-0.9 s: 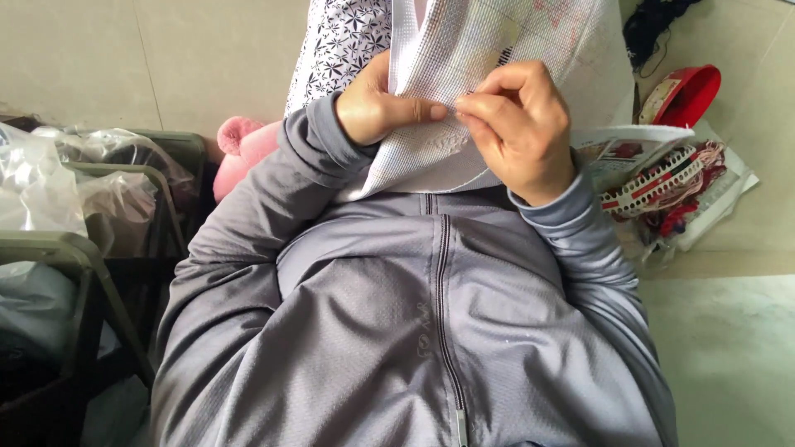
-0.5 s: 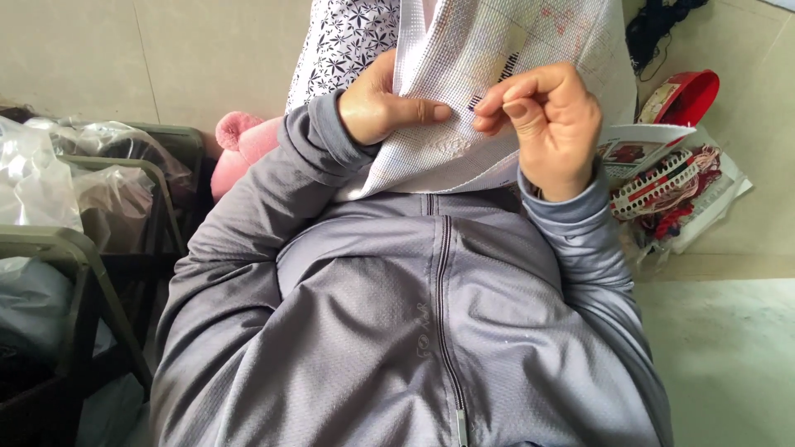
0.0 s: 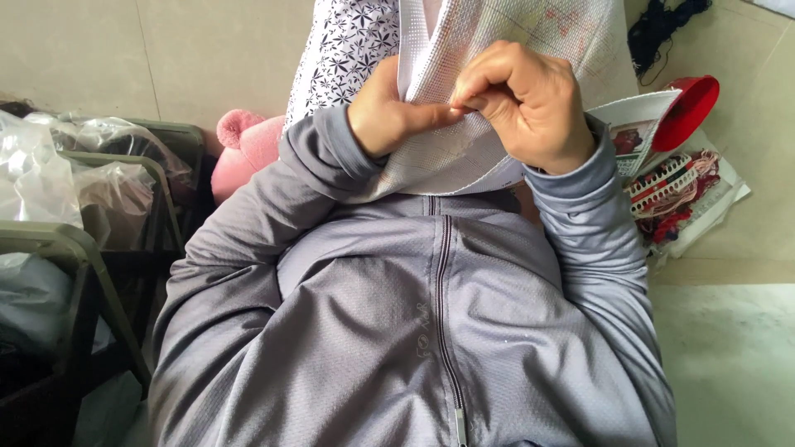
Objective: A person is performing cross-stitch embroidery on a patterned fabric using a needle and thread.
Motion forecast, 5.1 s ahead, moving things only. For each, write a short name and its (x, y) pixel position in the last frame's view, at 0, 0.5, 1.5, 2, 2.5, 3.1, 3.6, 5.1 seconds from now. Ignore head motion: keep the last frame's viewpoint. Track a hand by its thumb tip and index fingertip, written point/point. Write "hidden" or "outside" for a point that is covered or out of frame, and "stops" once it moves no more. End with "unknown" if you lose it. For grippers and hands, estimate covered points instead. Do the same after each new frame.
white cross-stitch fabric: (503, 72) (502, 72) (499, 79) (498, 79) (499, 78) (497, 79) (493, 77) (485, 78)
needle with dark thread: (455, 107) (456, 95) (499, 109) (475, 115) (473, 113) (472, 112) (469, 110) (462, 108)
right hand: (466, 92)/(467, 91) (462, 75)/(466, 80) (518, 98)/(518, 102) (508, 119)/(483, 112) (504, 122)/(482, 113) (497, 122)/(480, 110) (493, 118)/(476, 110) (481, 112)/(471, 105)

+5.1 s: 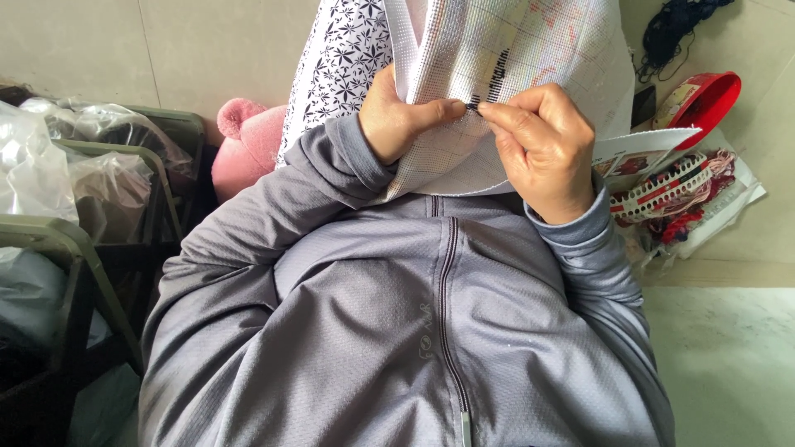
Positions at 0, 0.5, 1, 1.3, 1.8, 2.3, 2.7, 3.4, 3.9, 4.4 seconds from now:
white cross-stitch fabric: (499, 75) (497, 74) (502, 73) (503, 71) (502, 72) (501, 71) (499, 75) (511, 100) stops
needle with dark thread: (473, 107) (472, 108) (473, 109) (470, 108) (465, 106) (459, 104) (438, 92) (486, 126) (484, 128) (475, 132)
left hand: (461, 104)/(456, 85) (461, 107)/(456, 83) (459, 115)/(451, 88) (461, 114)/(454, 85) (460, 115)/(449, 88) (458, 116)/(453, 84) (457, 112)/(443, 108) (459, 116)/(459, 103) (460, 119)/(458, 103) (461, 120)/(456, 111)
right hand: (493, 112)/(483, 105) (491, 109)/(483, 106) (472, 114)/(470, 90) (462, 98)/(471, 96) (458, 91)/(471, 88) (462, 87)/(468, 87) (436, 86)/(447, 86) (498, 136)/(500, 131) (488, 138)/(494, 138) (479, 144)/(486, 137)

